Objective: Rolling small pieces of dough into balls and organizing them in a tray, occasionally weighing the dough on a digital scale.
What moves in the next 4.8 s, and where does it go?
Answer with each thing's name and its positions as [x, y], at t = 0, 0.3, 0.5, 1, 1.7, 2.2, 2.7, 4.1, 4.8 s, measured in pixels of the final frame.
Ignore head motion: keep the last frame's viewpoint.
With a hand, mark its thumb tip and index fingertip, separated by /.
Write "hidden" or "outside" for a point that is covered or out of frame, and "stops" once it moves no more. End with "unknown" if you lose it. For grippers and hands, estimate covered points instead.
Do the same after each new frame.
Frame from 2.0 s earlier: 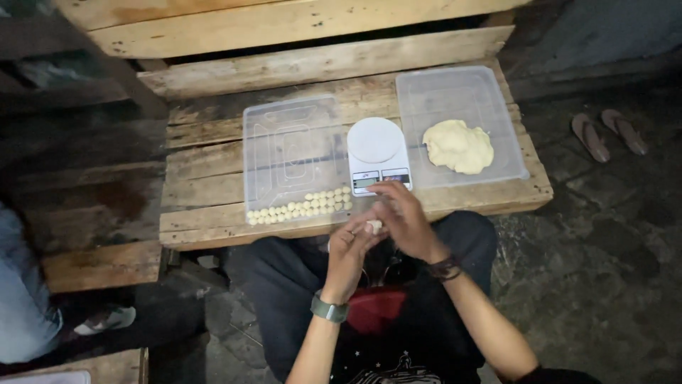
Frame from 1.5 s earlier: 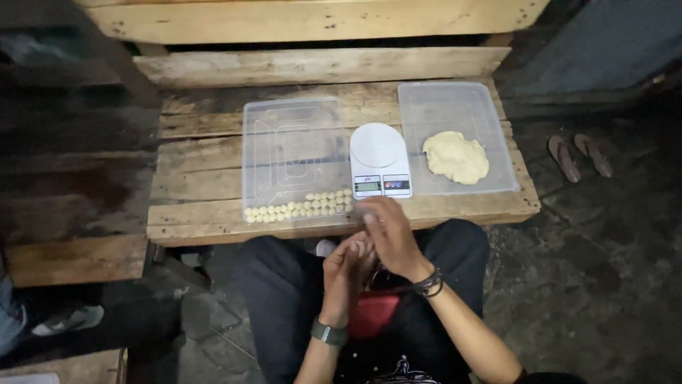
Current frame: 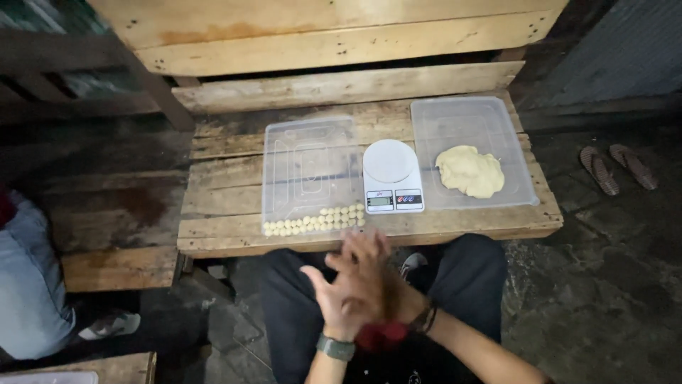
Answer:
left hand: [308, 268]/[352, 239] [305, 257]/[363, 220] [328, 271]/[377, 246] [328, 271]/[365, 241] [284, 279]/[333, 236] [332, 272]/[359, 247] [315, 316]/[369, 289] [266, 297]/[300, 264] [279, 280]/[289, 271]
right hand: [341, 308]/[325, 262] [346, 337]/[323, 289] [343, 292]/[338, 246] [323, 313]/[304, 273] [310, 358]/[288, 319] [332, 335]/[318, 315] [347, 293]/[351, 278] [328, 327]/[307, 319] [310, 210]/[313, 212]

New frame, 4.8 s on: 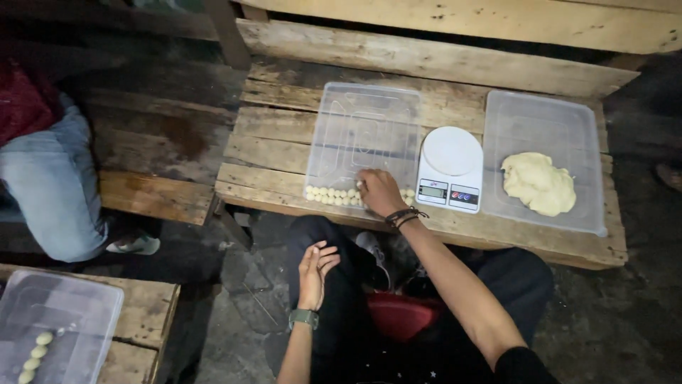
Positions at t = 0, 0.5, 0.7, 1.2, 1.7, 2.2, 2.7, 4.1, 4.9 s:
small dough ball: hidden hidden hidden hidden [545, 185] [538, 186] [515, 155] [446, 155] [455, 149]
right hand: [362, 185]/[365, 187] [473, 168]/[475, 156] [528, 194]/[541, 179] [536, 193]/[542, 185] [541, 189]/[548, 186] [549, 197]/[546, 195] [507, 156]/[509, 148] [543, 196]/[545, 196] [462, 154]/[456, 146]

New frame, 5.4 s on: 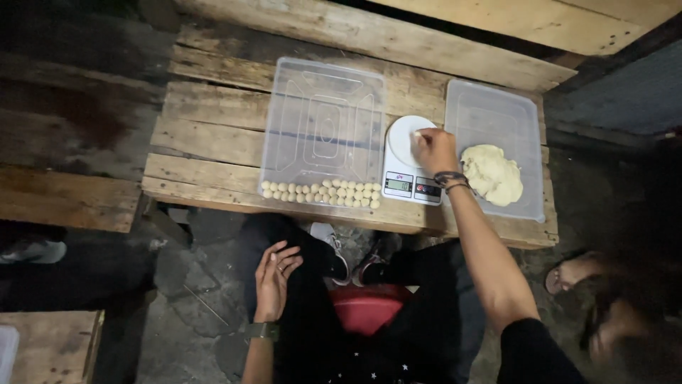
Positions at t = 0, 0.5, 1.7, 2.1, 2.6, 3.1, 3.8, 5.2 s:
small dough ball: [416, 135] [416, 231] [399, 272] [371, 244] [375, 252] [380, 256] [401, 245] hidden
left hand: [272, 255]/[284, 243] [433, 261]/[439, 244] [413, 289]/[403, 266] [382, 261]/[382, 245] [385, 260]/[383, 247] [386, 263]/[388, 252] [398, 258]/[406, 242] [408, 263]/[406, 239]
right hand: [421, 141]/[419, 134] [425, 235]/[427, 223] [427, 306]/[420, 299] [502, 193]/[512, 182] [500, 179]/[502, 173] [513, 177]/[514, 173] [473, 233]/[466, 241] [468, 349]/[414, 263]

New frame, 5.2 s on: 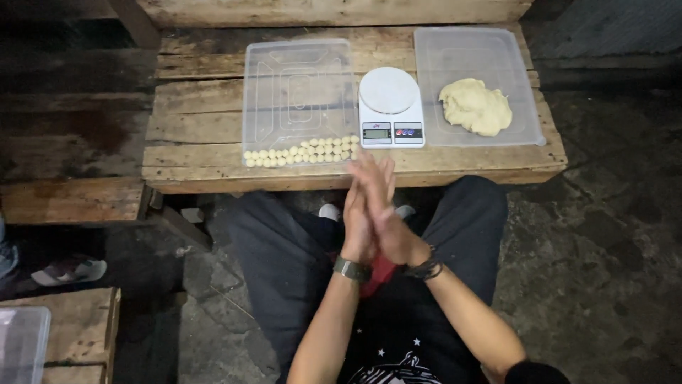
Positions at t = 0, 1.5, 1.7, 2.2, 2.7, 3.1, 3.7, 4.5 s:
small dough ball: hidden hidden hidden hidden hidden hidden [406, 91] [384, 93]
left hand: [361, 183]/[364, 168] [310, 203]/[355, 161] [326, 206]/[386, 191] [324, 199]/[370, 170] [299, 207]/[351, 172] [285, 205]/[321, 168] [366, 202]/[368, 200] [352, 192]/[358, 191]
right hand: [388, 216]/[345, 162] [321, 280]/[310, 213] [347, 227]/[349, 165] [313, 296]/[299, 226] [345, 272]/[326, 225] [337, 242]/[322, 222] [401, 94]/[391, 92] [379, 98]/[376, 93]

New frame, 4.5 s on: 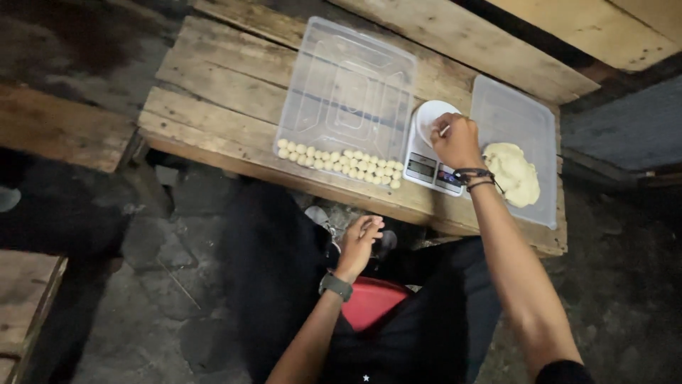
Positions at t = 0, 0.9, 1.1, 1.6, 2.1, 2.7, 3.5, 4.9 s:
small dough ball: [442, 130] [341, 151] stops
small piece of dough: hidden hidden hidden hidden [529, 184] [557, 161] [449, 131] [450, 133]
left hand: [378, 221]/[381, 219] [367, 221]/[370, 217] [370, 224]/[371, 221] [362, 231]/[364, 228] [358, 233]/[364, 230] [371, 227]/[372, 225] [372, 223]/[376, 223] [371, 232]/[373, 229]
right hand: [437, 133]/[435, 128] [363, 156]/[351, 139] [448, 153]/[455, 135] [507, 188]/[525, 178] [523, 182]/[526, 185] [549, 162]/[558, 161] [455, 136]/[451, 132] [507, 163]/[499, 162]

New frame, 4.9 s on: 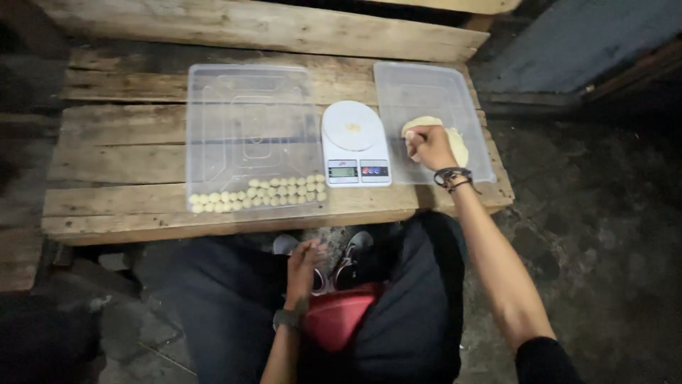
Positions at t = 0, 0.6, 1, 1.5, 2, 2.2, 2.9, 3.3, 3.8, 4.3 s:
small piece of dough: [352, 127] [350, 126] [352, 126] [352, 126] [352, 126] [352, 126] [348, 128] [345, 129] [351, 220] [357, 235]
left hand: [314, 244]/[317, 240] [312, 241]/[318, 237] [311, 240]/[317, 236] [316, 245]/[318, 242] [312, 246]/[315, 243] [316, 247]/[318, 245] [308, 241]/[314, 237] [301, 245]/[306, 241] [346, 227]/[354, 215] [351, 237]/[355, 221]
right hand: [411, 136]/[405, 138] [365, 126]/[355, 123] [381, 134]/[372, 130] [442, 159]/[444, 152] [466, 128]/[461, 132] [424, 127]/[418, 117] [353, 135]/[346, 127] [345, 128]/[347, 124] [370, 234]/[361, 233] [369, 209]/[357, 191]

